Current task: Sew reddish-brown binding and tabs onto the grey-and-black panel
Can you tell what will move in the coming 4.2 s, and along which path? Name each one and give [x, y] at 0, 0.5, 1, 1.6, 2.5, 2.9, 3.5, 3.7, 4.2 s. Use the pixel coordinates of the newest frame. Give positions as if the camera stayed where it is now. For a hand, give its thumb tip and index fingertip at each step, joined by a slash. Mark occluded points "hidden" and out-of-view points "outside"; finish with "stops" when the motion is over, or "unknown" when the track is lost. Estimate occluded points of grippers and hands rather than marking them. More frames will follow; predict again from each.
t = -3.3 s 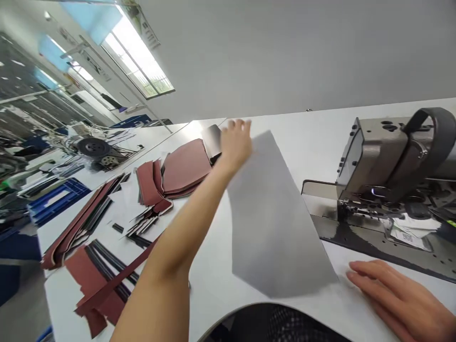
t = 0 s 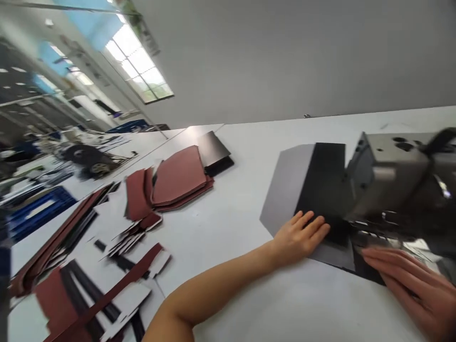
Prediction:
grey fabric panel: [308, 201] [305, 200] [305, 197] [305, 196] [305, 195] stops
left hand: [315, 237]/[325, 229] [314, 249]/[325, 242] [319, 252]/[325, 236] [318, 250]/[325, 236] [317, 251]/[325, 240] [324, 268]/[330, 247] [323, 248]/[327, 251] [328, 254]/[342, 256] [329, 254]/[346, 256]
right hand: [388, 274]/[365, 262] [380, 272]/[360, 263] [376, 271]/[356, 259] [373, 271]/[353, 262] [362, 269]/[356, 273] [365, 262]/[363, 277] [352, 253]/[360, 268] [351, 250]/[358, 261] [376, 271]/[353, 260]

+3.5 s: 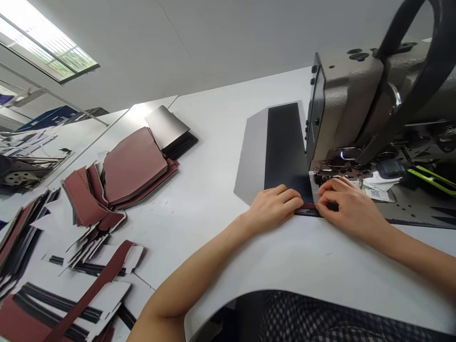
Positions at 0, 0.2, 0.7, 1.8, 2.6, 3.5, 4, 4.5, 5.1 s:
grey fabric panel: [276, 159] [275, 158] [276, 158] [277, 141] [249, 232] [272, 221] [268, 221] [258, 238] [251, 239]
black rectangular sheet: [286, 154] [286, 153] [287, 154] [287, 134] [249, 214] [261, 209] [255, 211] [250, 218] [245, 217]
left hand: [295, 204]/[299, 206] [299, 208]/[312, 207] [300, 208]/[315, 206] [301, 178]/[313, 181] [316, 198]/[316, 185] [307, 252]/[311, 219] [310, 249]/[311, 222] [309, 251]/[309, 220] [311, 252]/[309, 217]
right hand: [319, 202]/[326, 213] [319, 200]/[325, 207] [339, 212]/[321, 208] [338, 195]/[322, 191] [337, 200]/[322, 192] unknown

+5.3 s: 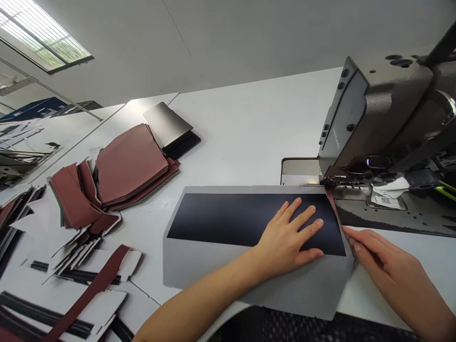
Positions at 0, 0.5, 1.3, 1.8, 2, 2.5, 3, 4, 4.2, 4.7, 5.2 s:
grey fabric panel: [256, 244] [254, 244] [260, 244] [258, 230] [259, 218] [260, 203] [259, 203] [256, 202] [257, 203] [256, 202] [256, 188]
black rectangular sheet: [255, 220] [253, 220] [257, 220] [256, 207] [258, 197] [258, 184] [258, 184] [257, 185] [259, 186] [256, 185] [256, 174]
left hand: [324, 258]/[321, 224] [322, 239]/[322, 226] [322, 237]/[326, 226] [319, 224]/[327, 214] [318, 211]/[325, 203] [319, 196]/[321, 192] [316, 201]/[328, 203] [327, 211]/[326, 214] [324, 217]/[332, 216] [311, 216]/[326, 217] [308, 197]/[322, 200]
right hand: [354, 245]/[341, 232] [350, 246]/[334, 237] [357, 234]/[336, 237] [351, 218]/[331, 221] [351, 212]/[328, 212] [338, 207]/[331, 207] [347, 209]/[333, 209] [335, 201]/[335, 210] [335, 200]/[334, 206] [351, 212]/[332, 208] [346, 196]/[328, 190]

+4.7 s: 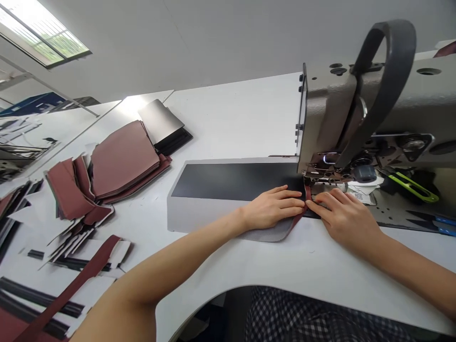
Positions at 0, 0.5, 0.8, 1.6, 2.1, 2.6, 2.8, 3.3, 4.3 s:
grey fabric panel: [238, 197] [239, 184] [240, 182] [234, 241] [235, 228] [238, 206] [238, 207] [241, 191] [263, 259]
black rectangular sheet: [239, 181] [240, 171] [240, 168] [228, 222] [229, 211] [234, 192] [234, 193] [237, 180] [242, 253]
left hand: [288, 211]/[303, 212] [288, 193]/[301, 196] [291, 190]/[301, 191] [299, 202]/[309, 193] [297, 201]/[313, 197] [295, 206]/[310, 206] [297, 206]/[307, 208] [291, 184]/[304, 187] [301, 200]/[303, 190]
right hand: [324, 207]/[309, 203] [322, 193]/[307, 187] [331, 195]/[314, 192] [319, 214]/[312, 212] [318, 211]/[314, 211] [325, 202]/[311, 201] [321, 203]/[306, 203] [324, 200]/[308, 194] [321, 204]/[307, 200]

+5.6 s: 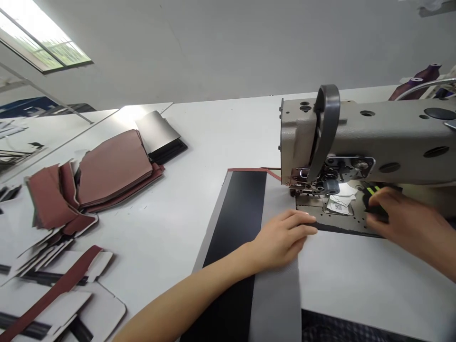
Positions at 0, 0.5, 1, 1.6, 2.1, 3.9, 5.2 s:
grey fabric panel: [251, 256] [249, 255] [249, 257] [250, 255] [251, 241] [254, 225] [255, 221]
black rectangular sheet: [232, 247] [231, 248] [233, 247] [234, 245] [236, 233] [239, 216] [241, 213]
small black tab: [372, 202] [300, 213] [296, 221] [294, 220] [294, 202] hidden hidden
left hand: [307, 238]/[320, 231] [282, 214]/[288, 211] [287, 236]/[293, 226] [288, 236]/[294, 227] [287, 215]/[292, 208] [281, 198]/[287, 195] [282, 211]/[290, 208]
right hand: [368, 213]/[369, 214] [303, 213]/[303, 213] [300, 220]/[299, 220] [309, 232]/[295, 227] [312, 210]/[300, 207] [350, 198]/[341, 196] [308, 211]/[293, 205]

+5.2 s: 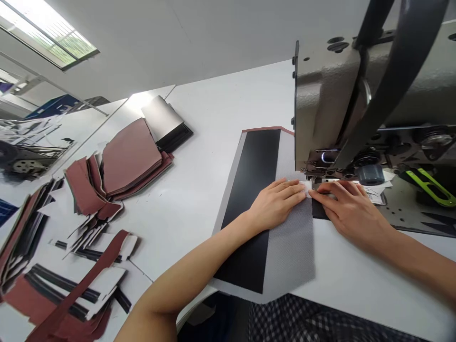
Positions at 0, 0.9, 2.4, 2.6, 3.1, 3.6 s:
grey fabric panel: [266, 211] [268, 197] [268, 196] [268, 195] [269, 194] [270, 191]
black rectangular sheet: [250, 202] [253, 190] [253, 190] [253, 189] [253, 188] [255, 184]
white printed label: [305, 188] [301, 179] [297, 174] [297, 174] [297, 174] [296, 170]
small black tab: hidden hidden [321, 197] [312, 192] [313, 190] [310, 187]
left hand: [296, 200]/[305, 196] [291, 186]/[303, 183] [309, 208]/[311, 209] [295, 193]/[303, 191] [302, 207]/[309, 197] [303, 204]/[307, 194]
right hand: [327, 201]/[309, 194] [416, 197]/[396, 182] [321, 197]/[318, 195] [317, 188]/[315, 187] [319, 191]/[314, 187] [328, 194]/[312, 190]

